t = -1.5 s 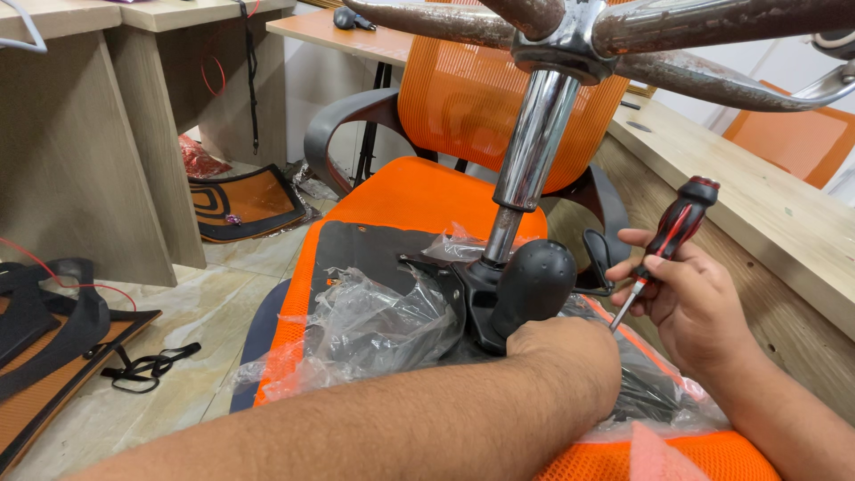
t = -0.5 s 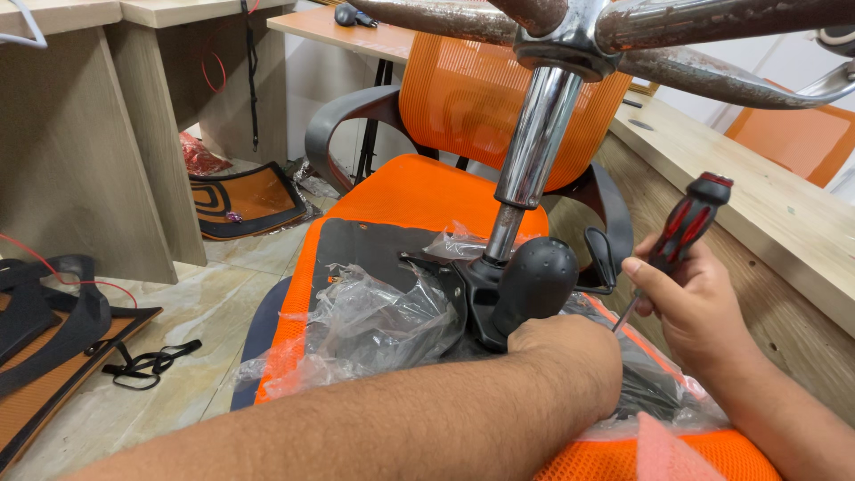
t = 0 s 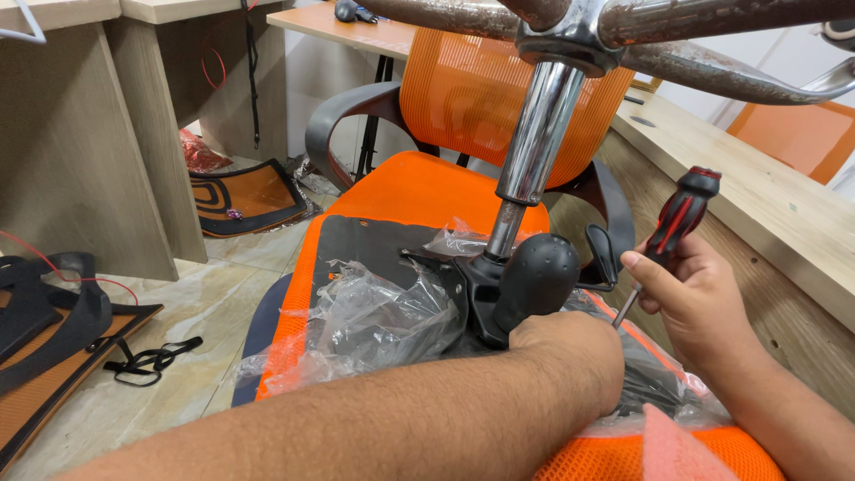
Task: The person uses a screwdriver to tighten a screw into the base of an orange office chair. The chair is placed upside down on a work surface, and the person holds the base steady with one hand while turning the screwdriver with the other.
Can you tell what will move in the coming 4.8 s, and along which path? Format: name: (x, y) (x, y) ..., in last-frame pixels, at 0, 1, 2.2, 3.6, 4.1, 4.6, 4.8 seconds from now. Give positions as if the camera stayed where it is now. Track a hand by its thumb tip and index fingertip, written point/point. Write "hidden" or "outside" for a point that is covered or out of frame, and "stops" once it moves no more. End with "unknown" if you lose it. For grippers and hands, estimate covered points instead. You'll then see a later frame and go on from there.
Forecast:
red and black screwdriver: (665, 240) (666, 239) (661, 237) (681, 246) (673, 242) (652, 239) (690, 252)

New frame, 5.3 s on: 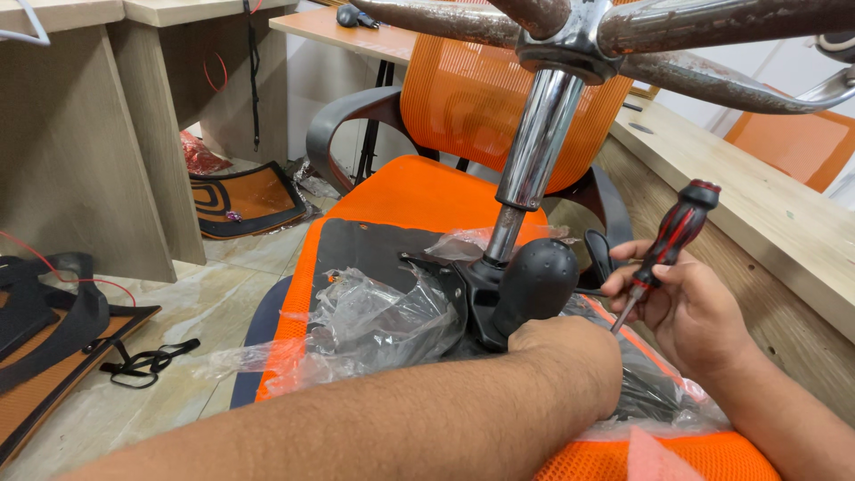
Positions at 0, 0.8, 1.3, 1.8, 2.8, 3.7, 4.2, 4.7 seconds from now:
red and black screwdriver: (667, 249) (676, 252) (658, 246) (688, 258) (661, 250) (680, 262) stops
right hand: (653, 266)/(625, 258) (637, 261)/(638, 270) (649, 262)/(633, 260) (676, 268)/(638, 258) (657, 265)/(639, 259) (653, 256)/(641, 270) (651, 253)/(655, 268) (654, 255)/(644, 271)

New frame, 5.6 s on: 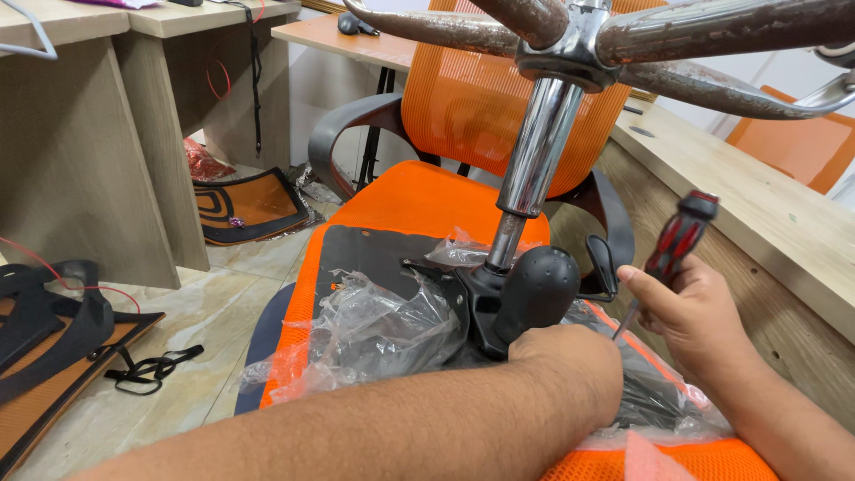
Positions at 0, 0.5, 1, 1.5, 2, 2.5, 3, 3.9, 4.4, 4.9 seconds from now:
red and black screwdriver: (669, 255) (677, 258) (662, 252) (659, 256) (646, 251) (649, 252) (645, 252) (647, 254) (655, 256) (658, 257)
right hand: (631, 274)/(639, 274) (658, 273)/(644, 264) (639, 270)/(661, 245) (672, 272)/(641, 245) (665, 252)/(648, 246) (674, 248)/(641, 253) (667, 252)/(632, 236) (676, 244)/(640, 239) (688, 238)/(646, 244) (695, 229)/(644, 247)

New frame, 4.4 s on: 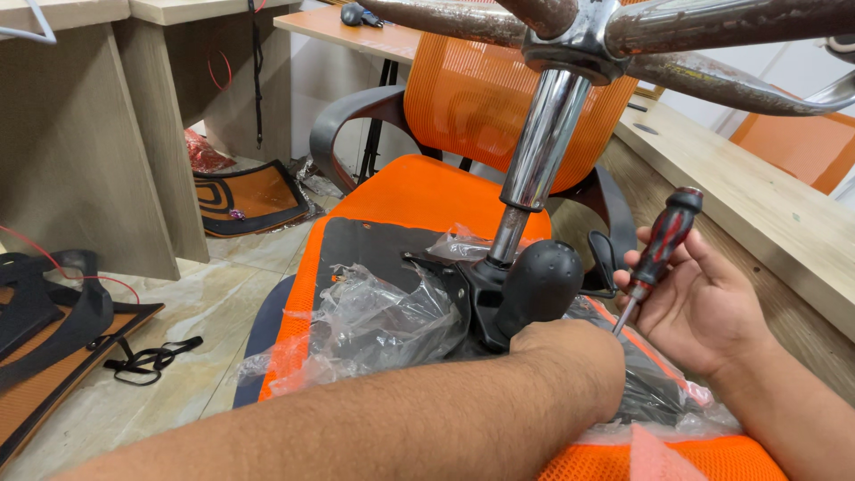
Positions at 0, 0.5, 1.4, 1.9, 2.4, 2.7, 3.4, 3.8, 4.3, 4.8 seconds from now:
red and black screwdriver: (659, 253) (662, 253) (647, 249) (640, 248) (634, 247) (632, 247) (647, 249) (630, 246) stops
right hand: (692, 234)/(649, 240) (700, 226)/(648, 244) (674, 234)/(625, 248) (667, 240)/(630, 251) (652, 247)/(621, 256) (640, 249)/(622, 248) (666, 242)/(630, 248) (653, 228)/(621, 237) (644, 230)/(618, 240) (638, 239)/(605, 234)

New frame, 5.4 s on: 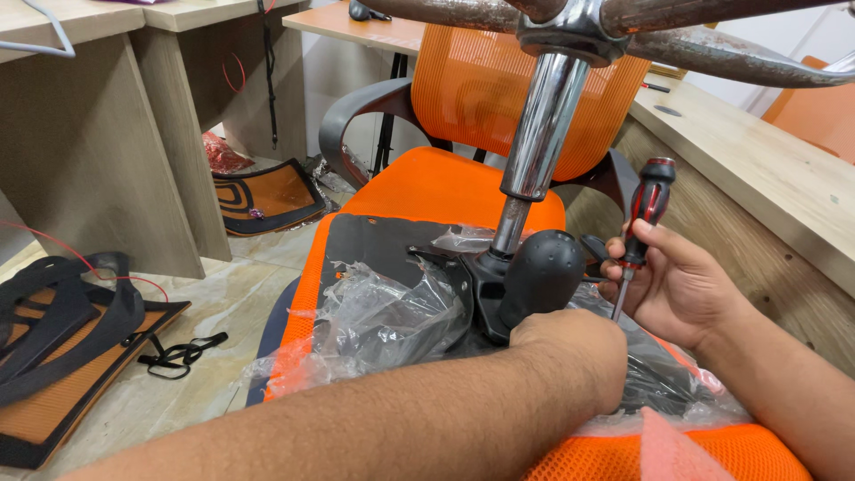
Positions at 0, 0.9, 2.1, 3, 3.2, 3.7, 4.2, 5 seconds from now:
red and black screwdriver: (641, 228) (646, 236) (636, 230) (642, 228) (636, 227) (660, 229) (645, 229) (644, 226)
right hand: (647, 225)/(632, 230) (667, 222)/(625, 222) (664, 212)/(622, 224) (668, 204)/(626, 222) (669, 202)/(621, 220) (685, 205)/(643, 227) (678, 202)/(636, 225) (670, 214)/(629, 224)

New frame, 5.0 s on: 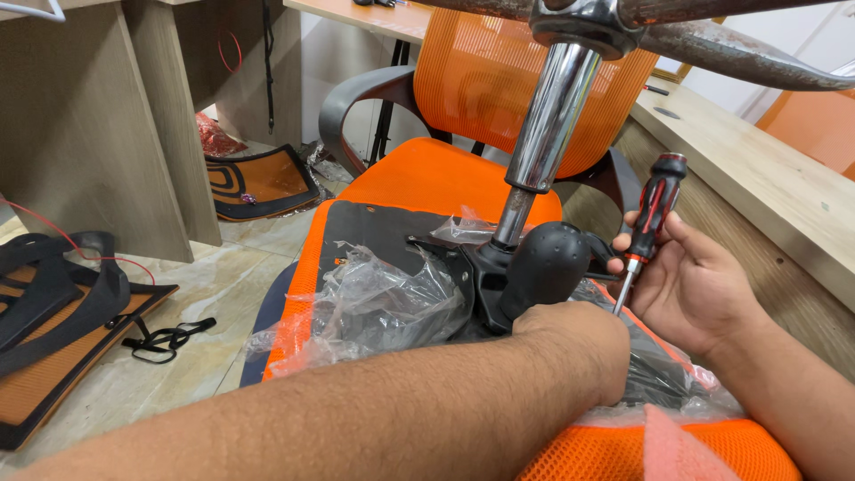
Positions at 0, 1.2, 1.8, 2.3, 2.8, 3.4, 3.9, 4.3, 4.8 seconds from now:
red and black screwdriver: (649, 224) (652, 225) (654, 226) (659, 226) (649, 221) (672, 226) (670, 228) (687, 242) (687, 233)
right hand: (676, 214)/(635, 222) (674, 216)/(650, 222) (669, 215)/(645, 221) (678, 210)/(641, 219) (653, 210)/(635, 211) (679, 216)/(663, 212) (678, 211)/(678, 200) (735, 206)/(679, 203) (732, 172)/(684, 205)

